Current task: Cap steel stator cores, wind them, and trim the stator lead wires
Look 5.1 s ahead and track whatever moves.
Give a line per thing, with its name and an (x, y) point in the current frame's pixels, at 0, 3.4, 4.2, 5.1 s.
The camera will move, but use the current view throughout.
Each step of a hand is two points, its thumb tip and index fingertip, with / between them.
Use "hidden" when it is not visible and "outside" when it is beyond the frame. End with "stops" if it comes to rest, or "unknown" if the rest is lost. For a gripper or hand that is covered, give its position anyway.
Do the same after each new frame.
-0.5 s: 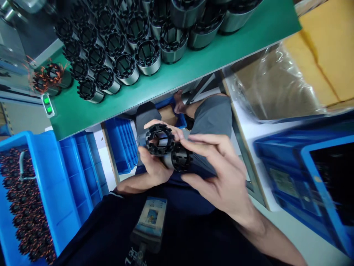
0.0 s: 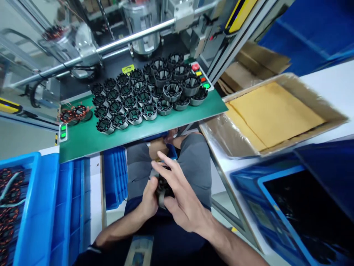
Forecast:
black-capped steel stator core: (157, 180) (130, 85) stops
black-capped steel stator core: (164, 197) (146, 82) stops
black-capped steel stator core: (173, 91) (173, 91) (172, 94) (116, 92)
left hand: (153, 174)/(166, 172) (132, 89)/(125, 73) (86, 135)/(88, 135) (86, 110)/(81, 104)
right hand: (161, 201)/(153, 161) (162, 143)/(160, 138) (181, 86)/(177, 97) unknown

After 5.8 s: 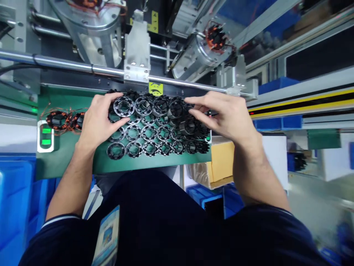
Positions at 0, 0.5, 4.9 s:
black-capped steel stator core: (123, 106) (139, 101) hidden
left hand: (131, 119)/(123, 95) (156, 122)/(161, 95) (116, 265)/(122, 249)
right hand: (192, 113)/(183, 104) (208, 168)/(203, 163) unknown

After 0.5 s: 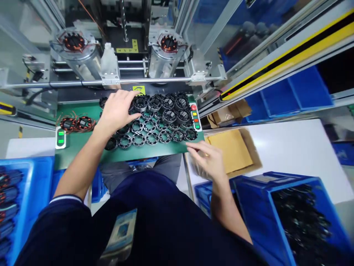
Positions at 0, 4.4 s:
left hand: (139, 117)/(138, 95) (101, 221)/(113, 221)

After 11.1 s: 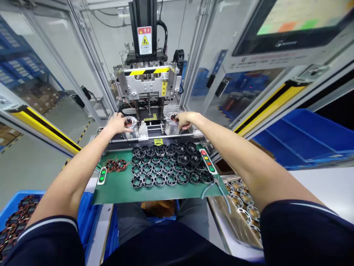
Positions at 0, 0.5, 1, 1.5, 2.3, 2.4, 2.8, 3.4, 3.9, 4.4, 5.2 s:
copper-wound stator: (129, 122) (128, 121) (102, 144) (101, 200) (109, 180) stops
copper-wound stator: (175, 118) (181, 102) (179, 224) (116, 180) (120, 176) stops
black-capped steel stator core: (137, 183) (137, 183) (137, 183) (137, 183) (137, 183) (136, 181) (131, 192) (149, 216) (151, 224) (151, 224) (148, 212)
black-capped steel stator core: (148, 181) (148, 181) (148, 181) (148, 181) (148, 181) (148, 181) (150, 188) (171, 209) (171, 215) (161, 205) (177, 133)
left hand: (136, 130)/(127, 123) (138, 132)/(129, 125) (106, 153)/(96, 153) (106, 206)/(99, 206) (135, 191)/(134, 184) (140, 189)/(138, 183) (137, 199)/(134, 199) (158, 242)/(147, 232) (161, 253)/(147, 241) (158, 255)/(148, 238) (151, 225)/(149, 225)
right hand: (170, 123)/(173, 119) (173, 116)/(182, 117) (181, 242)/(187, 241) (115, 192)/(114, 183) (165, 206)/(161, 198) (156, 194)/(151, 187) (150, 197)/(153, 193) (176, 228)/(162, 190) (179, 235)/(163, 198) (165, 206)/(154, 190) (177, 142)/(177, 126)

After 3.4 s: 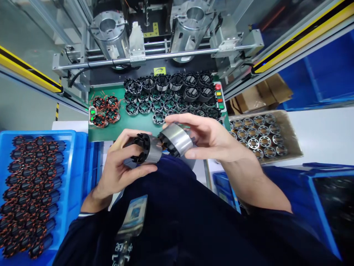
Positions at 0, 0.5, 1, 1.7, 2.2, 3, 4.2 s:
black-capped steel stator core: (147, 149) (149, 155) (150, 156) (145, 145) (129, 150) (126, 136) (135, 130)
black-capped steel stator core: (176, 140) (178, 146) (166, 135) (205, 14) (199, 2) (196, 14) (195, 18)
left hand: (158, 169)/(145, 163) (161, 178)/(146, 170) (159, 180)/(146, 167) (150, 156)/(148, 157) (131, 153)/(134, 152) (125, 143)/(122, 127) (120, 134)/(131, 115)
right hand: (183, 158)/(165, 121) (186, 164)/(166, 130) (171, 136)/(153, 122) (197, 40)/outside (193, 22)/outside (185, 42)/(184, 2) (121, 134)/(138, 131)

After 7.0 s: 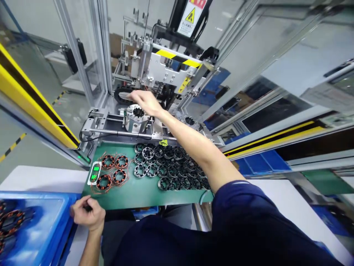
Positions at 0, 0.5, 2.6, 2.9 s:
copper-wound stator: (104, 182) (104, 182) outside (167, 261)
left hand: (92, 198)/(89, 197) (93, 193)/(90, 187) outside/(163, 243) outside/(170, 238)

